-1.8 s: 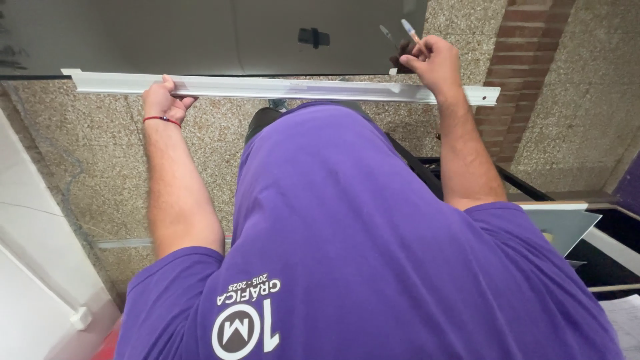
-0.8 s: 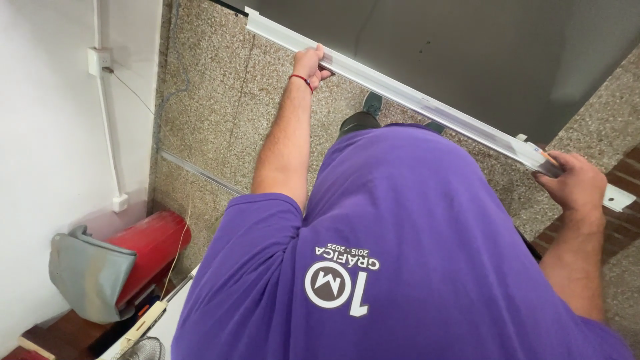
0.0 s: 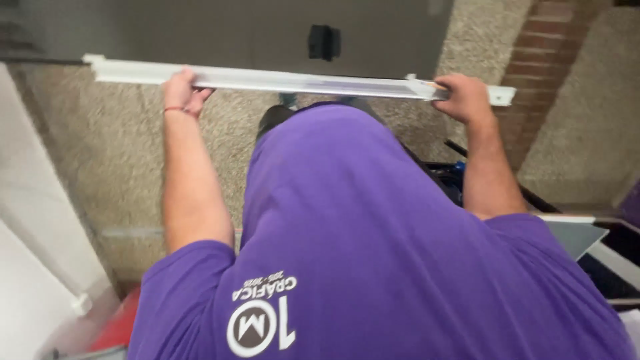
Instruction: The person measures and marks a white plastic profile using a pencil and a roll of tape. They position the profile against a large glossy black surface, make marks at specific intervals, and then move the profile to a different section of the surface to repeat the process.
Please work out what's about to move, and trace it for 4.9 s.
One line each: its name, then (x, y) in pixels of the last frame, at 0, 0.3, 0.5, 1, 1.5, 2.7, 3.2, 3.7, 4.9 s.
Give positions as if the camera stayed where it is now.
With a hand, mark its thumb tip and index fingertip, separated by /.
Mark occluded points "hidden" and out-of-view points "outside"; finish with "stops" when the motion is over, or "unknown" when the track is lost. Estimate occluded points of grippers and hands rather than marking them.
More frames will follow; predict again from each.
long white profile: (305, 83) (301, 82) (302, 81) (301, 78) (300, 79) (303, 79) (303, 79) (306, 77) outside
orange and white pen: (432, 84) (431, 87) (431, 85) (434, 79) (451, 62) (445, 69) (447, 69) (459, 93) (458, 131)
left hand: (194, 67)/(192, 66) (180, 59)/(180, 63) (184, 65)/(179, 62) (181, 62)/(177, 59) (181, 61)/(177, 60) (183, 62)/(178, 59) (183, 61)/(178, 60) (181, 56)/(174, 60) outside
right hand: (434, 103)/(434, 84) (430, 108)/(432, 84) (432, 104)/(430, 84) (423, 101)/(435, 73) (413, 62)/(415, 69) (412, 77)/(416, 74) (414, 77)/(416, 75) (433, 99)/(455, 81) (431, 119)/(452, 119)

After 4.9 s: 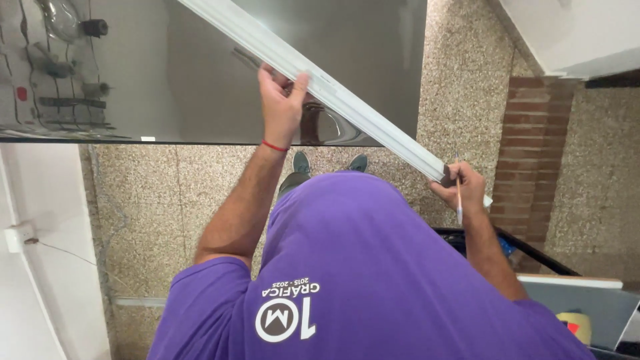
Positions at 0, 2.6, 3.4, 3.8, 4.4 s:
long white profile: (315, 82) (266, 23) (415, 50) (419, 70) (398, 70)
orange and white pen: (458, 192) (547, 183) (514, 5) outside outside
roll of masking tape: hidden (526, 174) (496, 40) (456, 5) outside
left hand: (305, 76)/(280, 60) (261, 67)/(251, 48) (407, 127)/(397, 147) (436, 110)/(410, 137) (407, 118)/(395, 124)
right hand: (431, 183)/(451, 182) (522, 174)/(533, 179) (490, 23)/(471, 14) outside outside

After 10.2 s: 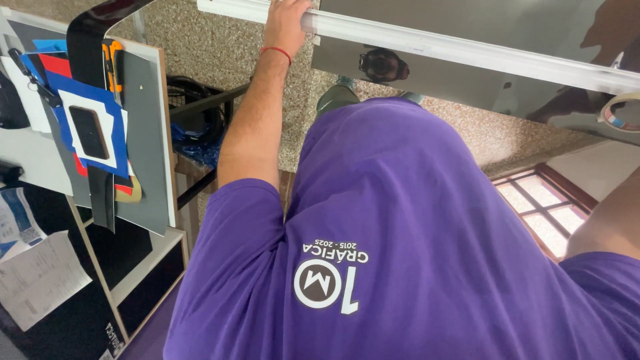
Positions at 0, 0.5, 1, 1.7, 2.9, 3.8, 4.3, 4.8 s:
long white profile: (420, 44) (422, 43) (424, 43) (406, 52) (406, 46) (404, 46) (410, 49) (423, 51)
orange and white pen: hidden hidden hidden outside (632, 71) (627, 72) (633, 76) outside
roll of masking tape: hidden hidden (628, 115) (595, 163) (625, 109) (628, 110) (632, 115) (594, 109)
left hand: (294, 25)/(312, 7) (310, 24)/(314, 7) (303, 23)/(315, 4) (356, 55)/(359, 32) (362, 69)/(351, 43) (360, 71)/(352, 46) (364, 72)/(355, 47) (476, 92)/(481, 59)

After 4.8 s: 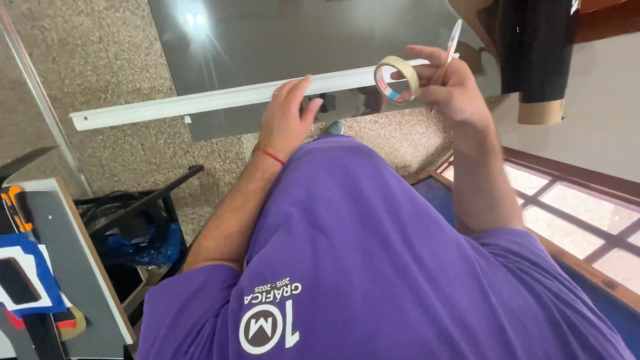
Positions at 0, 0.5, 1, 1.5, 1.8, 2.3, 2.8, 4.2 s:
orange and white pen: (450, 50) (386, 100) (383, 102) (419, 103) (410, 124) (428, 30) (460, 94) (451, 74)
roll of masking tape: (396, 80) (360, 87) (367, 94) (437, 92) (459, 75) (454, 7) (465, 12) (465, 12)
small piece of masking tape: hidden hidden hidden hidden hidden (398, 95) (427, 101) (433, 85)
left hand: (317, 102)/(308, 78) (361, 94)/(360, 89) (361, 92)/(355, 97) (411, 93)/(406, 94) (360, 68)/(362, 74) (397, 96)/(393, 70) (418, 106)/(419, 89) (412, 111)/(418, 94)
right hand: (412, 94)/(404, 55) (365, 112)/(377, 64) (373, 106)/(375, 83) (415, 106)/(416, 98) (421, 101)/(413, 98) (427, 27)/(434, 4) (431, 99)/(433, 102) (435, 88)/(437, 90)

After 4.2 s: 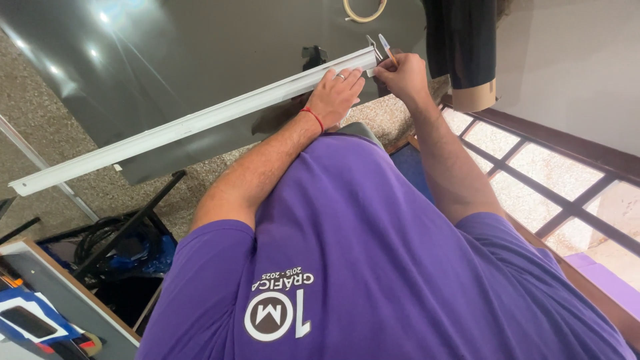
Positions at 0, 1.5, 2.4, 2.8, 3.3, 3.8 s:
long white profile: (205, 120) (205, 120) (205, 120) (205, 120) (198, 122) (194, 110)
orange and white pen: (390, 53) (410, 58) (410, 58) (412, 57) (407, 48) (373, 36)
left hand: (359, 99)/(360, 80) (358, 106)/(364, 70) (359, 107)/(364, 71) (360, 107)/(365, 72) (350, 103)/(353, 79) (205, 106)/(200, 96)
right hand: (376, 71)/(378, 74) (379, 69)/(385, 66) (381, 69)/(386, 67) (382, 69)/(387, 67) (388, 43)/(378, 45) (374, 51)/(376, 32)

